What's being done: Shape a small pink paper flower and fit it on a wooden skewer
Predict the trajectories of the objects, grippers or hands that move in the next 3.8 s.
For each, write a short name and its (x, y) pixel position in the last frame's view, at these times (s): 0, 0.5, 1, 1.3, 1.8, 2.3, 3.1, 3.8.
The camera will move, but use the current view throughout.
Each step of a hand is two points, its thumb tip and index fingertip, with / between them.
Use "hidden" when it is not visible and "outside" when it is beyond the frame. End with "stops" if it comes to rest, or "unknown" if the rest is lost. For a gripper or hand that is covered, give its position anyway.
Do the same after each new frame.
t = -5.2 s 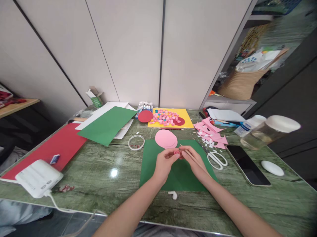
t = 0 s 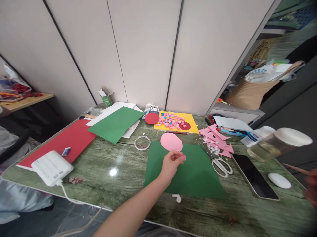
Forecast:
small pink paper flower: (182, 158) (181, 160) (179, 158) (178, 157) (173, 148) (177, 151) (179, 153) (199, 132)
wooden skewer: hidden (186, 112) (198, 125) (205, 133) (219, 148) (203, 168) (195, 174) (192, 177)
red paper sheet: hidden (156, 114) (120, 118) stops
left hand: (187, 157)/(184, 156) (188, 161)/(186, 160) (180, 155)/(181, 155) (184, 158)/(182, 156) (179, 150)/(175, 146) (180, 150)/(178, 149) (182, 156)/(182, 150) (201, 137)/(203, 134)

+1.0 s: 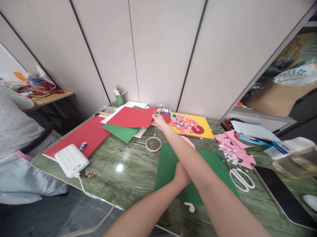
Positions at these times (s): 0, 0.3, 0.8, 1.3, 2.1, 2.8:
small pink paper flower: (194, 164) (192, 163) (187, 153) (191, 157) (194, 158) (216, 138)
wooden skewer: (217, 130) (226, 140) (242, 159) (223, 179) (213, 184) (208, 186)
left hand: (195, 161)/(195, 161) (199, 164)/(197, 162) (194, 156)/(190, 151) (195, 156)/(192, 154) (198, 162)/(198, 156) (217, 143)/(220, 140)
right hand: (151, 115)/(151, 114) (170, 120)/(168, 121) (239, 158)/(233, 156) (214, 168)/(209, 165) (206, 174)/(201, 173) (204, 179)/(200, 176)

